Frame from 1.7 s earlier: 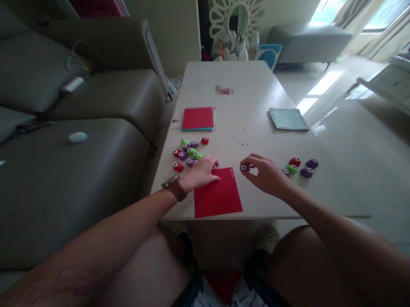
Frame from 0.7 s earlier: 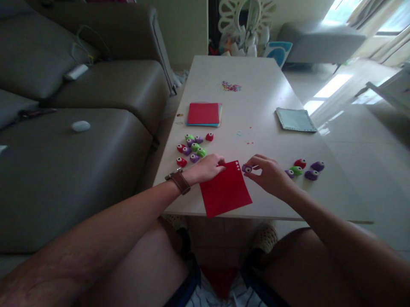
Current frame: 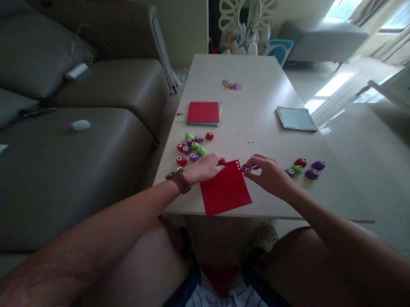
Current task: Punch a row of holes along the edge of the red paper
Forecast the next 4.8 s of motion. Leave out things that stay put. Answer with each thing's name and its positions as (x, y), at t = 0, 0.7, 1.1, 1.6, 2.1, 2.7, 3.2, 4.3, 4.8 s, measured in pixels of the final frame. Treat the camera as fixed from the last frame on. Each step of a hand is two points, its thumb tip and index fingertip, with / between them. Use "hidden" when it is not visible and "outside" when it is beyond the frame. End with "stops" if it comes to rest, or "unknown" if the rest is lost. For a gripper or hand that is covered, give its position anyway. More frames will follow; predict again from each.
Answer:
purple craft punch: (247, 170) (244, 178) (242, 178) (242, 180) (240, 177) (242, 177) (248, 176) hidden hidden
tiny red paper cutout: hidden hidden hidden hidden hidden hidden hidden (249, 174) (253, 157)
left hand: (224, 167)/(226, 169) (225, 169)/(225, 170) (226, 170)/(226, 167) (231, 190)/(228, 182) (231, 190)/(230, 181) (230, 187)/(240, 176) (230, 188)/(240, 170) (229, 189)/(232, 176) (230, 189)/(233, 177)
right hand: (245, 172)/(245, 171) (243, 180)/(242, 179) (243, 182)/(240, 180) (242, 177)/(243, 180) (241, 176)/(241, 177) (239, 174)/(241, 175) (243, 173)/(245, 172) (262, 176)/(256, 171) (258, 169)/(251, 158)

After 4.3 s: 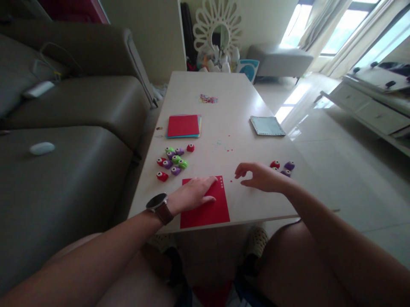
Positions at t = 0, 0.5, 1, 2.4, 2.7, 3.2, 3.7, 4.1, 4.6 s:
red craft punch: (162, 177) (162, 177) (162, 177) (162, 177) (162, 177) (163, 176) (163, 182) (199, 181) (227, 178)
tiny red paper cutout: (231, 181) (233, 164) hidden hidden hidden hidden hidden hidden hidden
left hand: (214, 199)/(216, 185) (214, 199)/(217, 186) (214, 199)/(217, 187) (214, 197)/(216, 184) (208, 183)/(211, 175) (164, 179)/(166, 176) (162, 188)/(165, 182) (205, 189)/(202, 179) (215, 187)/(214, 174)
right hand: (243, 182)/(237, 178) (239, 176)/(231, 166) (234, 182)/(229, 179) (237, 182)/(238, 184) (238, 183)/(239, 185) (237, 183)/(239, 185) (237, 183)/(238, 185) (226, 188)/(223, 186) (227, 183)/(222, 182)

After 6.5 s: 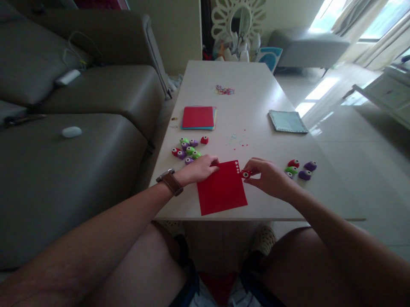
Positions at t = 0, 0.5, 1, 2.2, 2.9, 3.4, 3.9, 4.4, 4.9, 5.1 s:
red craft punch: (246, 175) (243, 180) (242, 181) (241, 180) (241, 180) (247, 177) (261, 170) hidden hidden hidden
tiny red paper cutout: hidden hidden hidden hidden hidden hidden (243, 177) (243, 177) (246, 161) (249, 157)
left hand: (218, 169)/(219, 171) (218, 170)/(219, 171) (223, 178)/(225, 168) (228, 194)/(241, 177) (225, 193)/(237, 180) (225, 194)/(234, 173) (224, 194)/(232, 177) stops
right hand: (246, 179)/(246, 176) (243, 185)/(244, 182) (240, 185)/(241, 181) (237, 181)/(240, 180) (235, 181)/(239, 177) (244, 176)/(247, 174) (259, 173)/(257, 171) (258, 176)/(252, 173) (250, 171)/(244, 164) (250, 173)/(246, 169)

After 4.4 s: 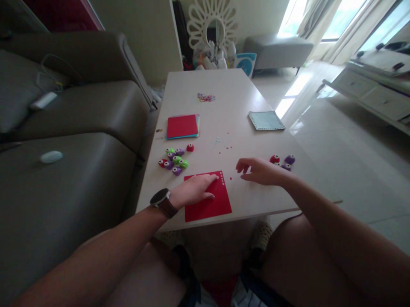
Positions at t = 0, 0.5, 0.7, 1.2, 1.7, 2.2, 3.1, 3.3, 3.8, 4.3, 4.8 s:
green craft punch: (183, 164) (183, 164) (183, 164) (183, 164) (183, 164) (183, 164) (183, 164) (183, 164) (185, 164) (219, 176) (227, 174)
tiny red paper cutout: (231, 178) (232, 163) (234, 158) (232, 155) (232, 155) (230, 151) hidden hidden hidden hidden hidden
left hand: (213, 197)/(218, 182) (214, 196)/(219, 181) (213, 196)/(219, 182) (213, 197)/(219, 184) (214, 198)/(219, 183) (214, 198)/(220, 182) (214, 198)/(220, 183) (203, 176)/(207, 169) (182, 166)/(188, 163) (219, 178)/(220, 169) (210, 182)/(209, 170)
right hand: (244, 176)/(238, 173) (236, 172)/(230, 165) (237, 173)/(233, 170) (237, 165)/(230, 158) (238, 165)/(234, 163) (236, 162)/(229, 152) (243, 165)/(246, 169) (241, 166)/(244, 170) (239, 169)/(242, 173) (222, 180)/(221, 175) (227, 176)/(222, 172)

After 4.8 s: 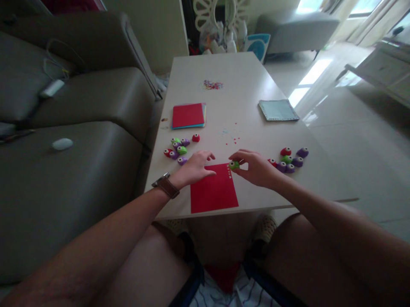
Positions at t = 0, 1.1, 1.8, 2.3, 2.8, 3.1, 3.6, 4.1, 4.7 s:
red paper sheet with punched holes: (213, 188) (215, 180) (216, 179) (216, 180) (217, 184) stops
green craft punch: (234, 165) (237, 164) (236, 165) (235, 171) stops
left hand: (215, 174)/(215, 162) (206, 164)/(210, 166) (208, 163)/(209, 165) (209, 164)/(210, 166) (221, 188)/(224, 174) (220, 189)/(226, 175) (220, 189)/(228, 173) (219, 188)/(231, 170) (218, 187)/(228, 172)
right hand: (234, 168)/(229, 163) (240, 168)/(236, 167) (238, 169)/(238, 167) (236, 174)/(235, 173) (232, 172)/(233, 173) (236, 174)/(237, 173) (232, 172)/(234, 173) (229, 172)/(234, 172) (228, 172)/(233, 169)

